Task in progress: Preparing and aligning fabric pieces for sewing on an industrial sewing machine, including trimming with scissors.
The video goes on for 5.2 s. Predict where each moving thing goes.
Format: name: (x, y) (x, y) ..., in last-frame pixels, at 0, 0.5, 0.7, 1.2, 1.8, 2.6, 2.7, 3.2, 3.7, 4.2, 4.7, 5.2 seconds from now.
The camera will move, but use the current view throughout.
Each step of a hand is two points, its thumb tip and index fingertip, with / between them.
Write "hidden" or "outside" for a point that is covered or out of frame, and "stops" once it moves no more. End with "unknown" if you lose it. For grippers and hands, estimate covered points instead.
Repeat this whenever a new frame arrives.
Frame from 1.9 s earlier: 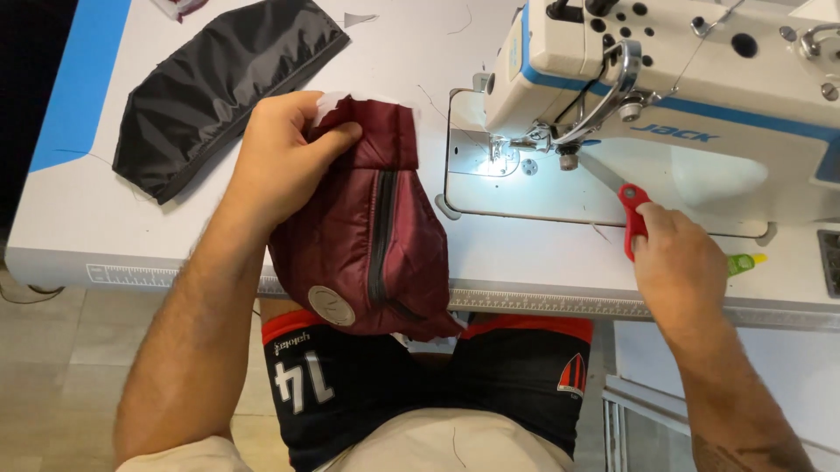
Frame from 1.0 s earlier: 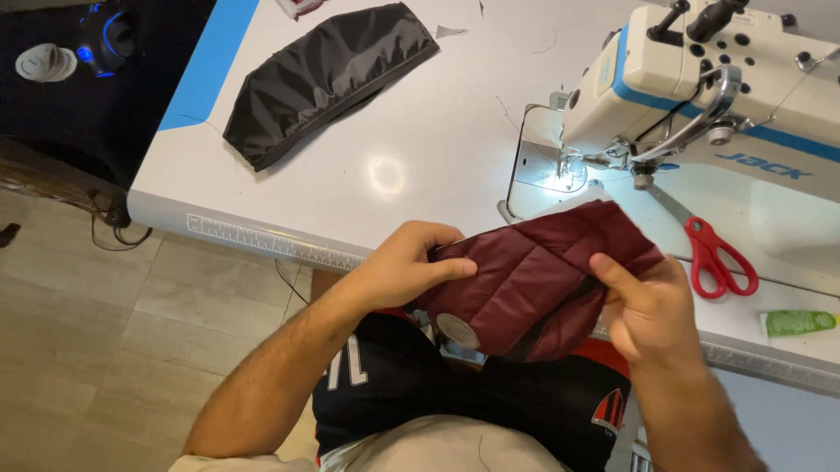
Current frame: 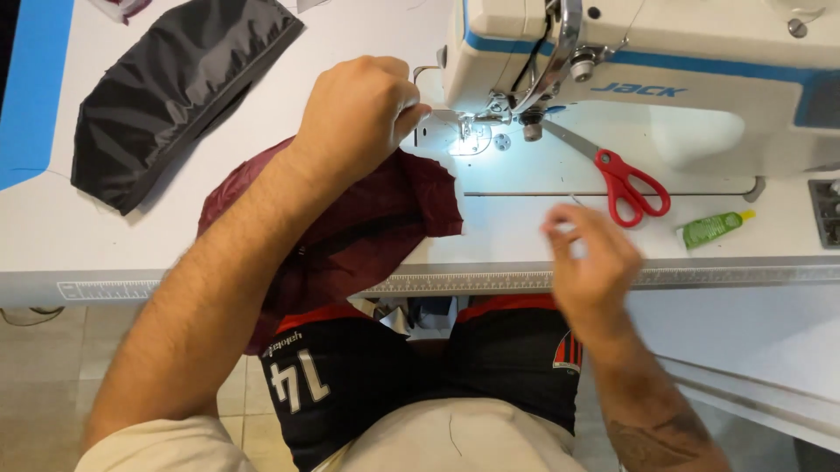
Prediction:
maroon quilted zip pouch panel: (335, 236) (335, 236) (335, 236) (335, 236) (335, 236) (399, 243) (414, 229) (392, 177) (391, 167) (388, 162) (382, 150) (378, 155)
red-handled scissors: (608, 163) (611, 171) (568, 210) (474, 188) (625, 180) (645, 164) stops
left hand: (423, 107)/(392, 118) (406, 98)/(381, 115) (414, 112)/(386, 133) (423, 115)/(398, 135) (365, 106)/(360, 90) (436, 135)/(422, 128) (456, 194)/(434, 159) (445, 234)/(450, 212) (451, 225)/(469, 194) (462, 219)/(445, 175) (448, 205)/(452, 148) (446, 209)/(448, 155)
right hand: (540, 228)/(548, 210) (624, 222)/(625, 174) (588, 257)/(578, 207) (481, 234)/(474, 179) (638, 221)/(640, 184) (489, 207)/(489, 221) (509, 204)/(503, 211) (507, 225)/(500, 222) (488, 220)/(485, 189) (489, 229)/(482, 181) (479, 212)/(474, 160) (464, 223)/(479, 160)

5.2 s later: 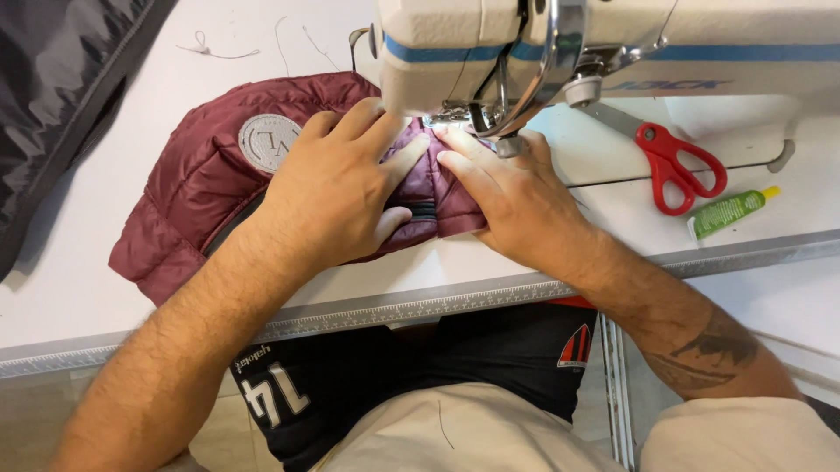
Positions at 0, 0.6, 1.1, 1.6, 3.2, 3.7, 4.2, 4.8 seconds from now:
maroon quilted zip pouch panel: (302, 181) (300, 171) (300, 168) (309, 174) (305, 173) (320, 165) (328, 156) (308, 177)
left hand: (408, 220)/(404, 152) (409, 211)/(406, 148) (403, 205)/(410, 156) (424, 225)/(423, 184) (432, 218)/(443, 175) (425, 222)/(443, 181) (428, 215)/(448, 176) (421, 226)/(442, 182)
right hand: (431, 237)/(444, 154) (434, 231)/(445, 147) (443, 226)/(447, 151) (451, 226)/(452, 227) unknown

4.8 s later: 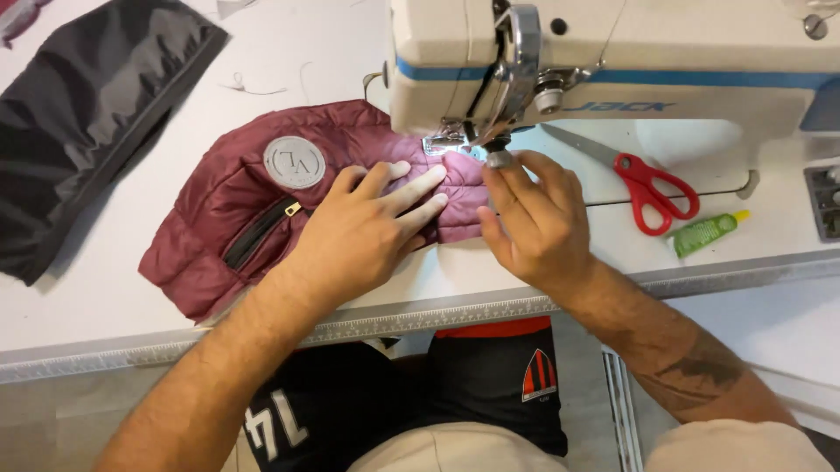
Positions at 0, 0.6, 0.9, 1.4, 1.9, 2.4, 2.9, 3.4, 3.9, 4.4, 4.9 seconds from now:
maroon quilted zip pouch panel: (322, 199) (322, 198) (323, 196) (323, 202) (323, 201) (319, 197) (316, 196) (315, 198) (309, 178) (304, 155) (303, 151)
left hand: (422, 240)/(442, 200) (423, 239)/(441, 199) (425, 236)/(440, 198) (424, 243)/(440, 204) (424, 243)/(441, 202) (436, 236)/(448, 193) (428, 239)/(419, 197) (419, 241)/(414, 178) (415, 230)/(412, 172) (417, 202)/(409, 145) (417, 198)/(410, 142)
right hand: (480, 206)/(484, 167) (468, 222)/(484, 168) (456, 233)/(483, 167) (453, 236)/(484, 168) (451, 251)/(461, 200) (442, 241)/(443, 233) (444, 246)/(441, 228) (440, 252)/(433, 226) (438, 250)/(432, 219) (442, 232)/(433, 195) (441, 237)/(432, 213)

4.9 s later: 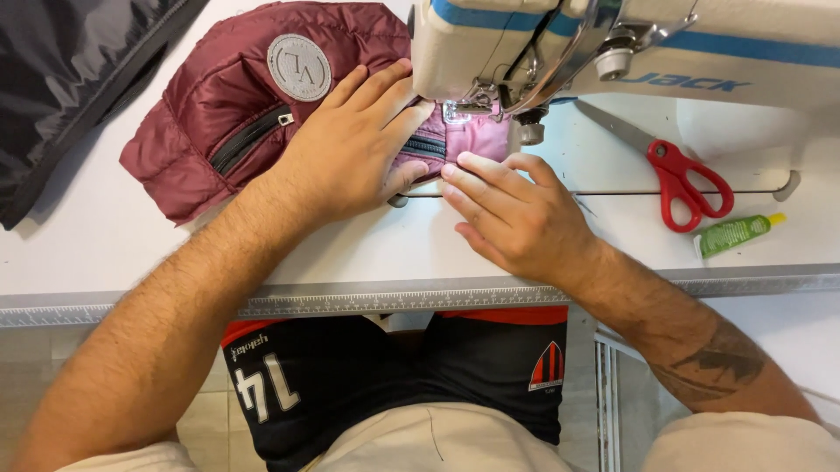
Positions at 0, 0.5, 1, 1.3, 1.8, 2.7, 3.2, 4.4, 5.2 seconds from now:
maroon quilted zip pouch panel: (308, 108) (308, 101) (309, 87) (308, 86) (307, 89) (306, 86) (310, 83) (308, 81) (303, 75)
left hand: (429, 170)/(426, 107) (431, 163)/(422, 108) (432, 143)/(432, 66) (431, 141)/(431, 65) (434, 135)/(433, 56) (458, 132)/(427, 27) (455, 132)/(428, 18) (452, 150)/(429, 50) (425, 121)/(427, 118)
right hand: (453, 215)/(445, 189) (453, 212)/(442, 177) (458, 207)/(445, 162) (459, 206)/(450, 160) (464, 202)/(455, 160) (505, 179)/(510, 143) (503, 174)/(511, 138) (495, 184)/(493, 156) (471, 184)/(468, 144)

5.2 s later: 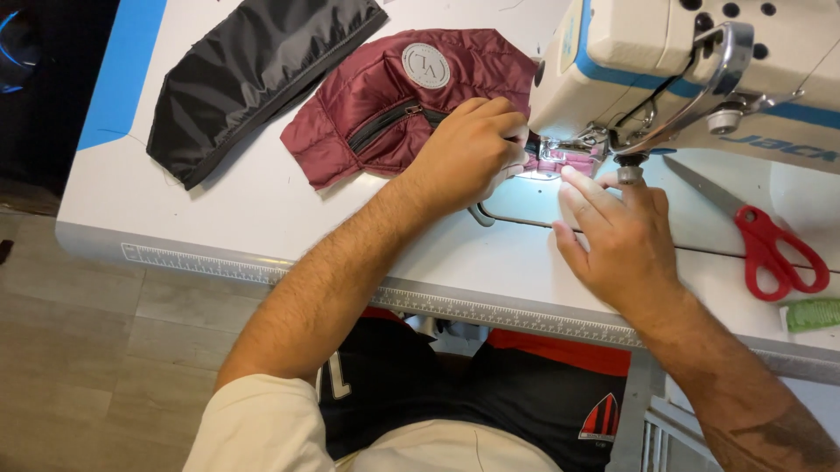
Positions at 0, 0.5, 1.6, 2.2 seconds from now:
right hand: (556, 218)/(558, 183) (558, 217)/(561, 185) (580, 208)/(604, 176) (567, 211)/(606, 179)

